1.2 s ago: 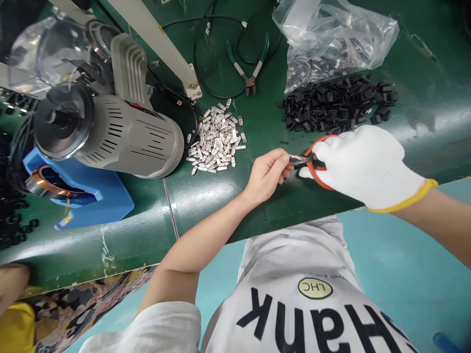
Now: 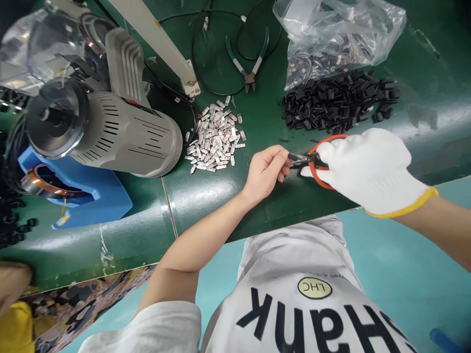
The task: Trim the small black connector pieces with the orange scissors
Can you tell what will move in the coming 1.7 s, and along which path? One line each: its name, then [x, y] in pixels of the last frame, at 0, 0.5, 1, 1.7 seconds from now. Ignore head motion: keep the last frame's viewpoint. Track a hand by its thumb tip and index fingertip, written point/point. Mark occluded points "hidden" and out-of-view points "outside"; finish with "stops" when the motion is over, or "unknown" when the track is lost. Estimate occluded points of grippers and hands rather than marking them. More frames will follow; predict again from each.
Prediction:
left hand: [293, 148]/[290, 167] [292, 145]/[290, 167] [293, 150]/[293, 158] [293, 149]/[282, 166]
right hand: [324, 164]/[340, 165] [334, 158]/[343, 166] [312, 170]/[335, 162] [322, 161]/[343, 167]

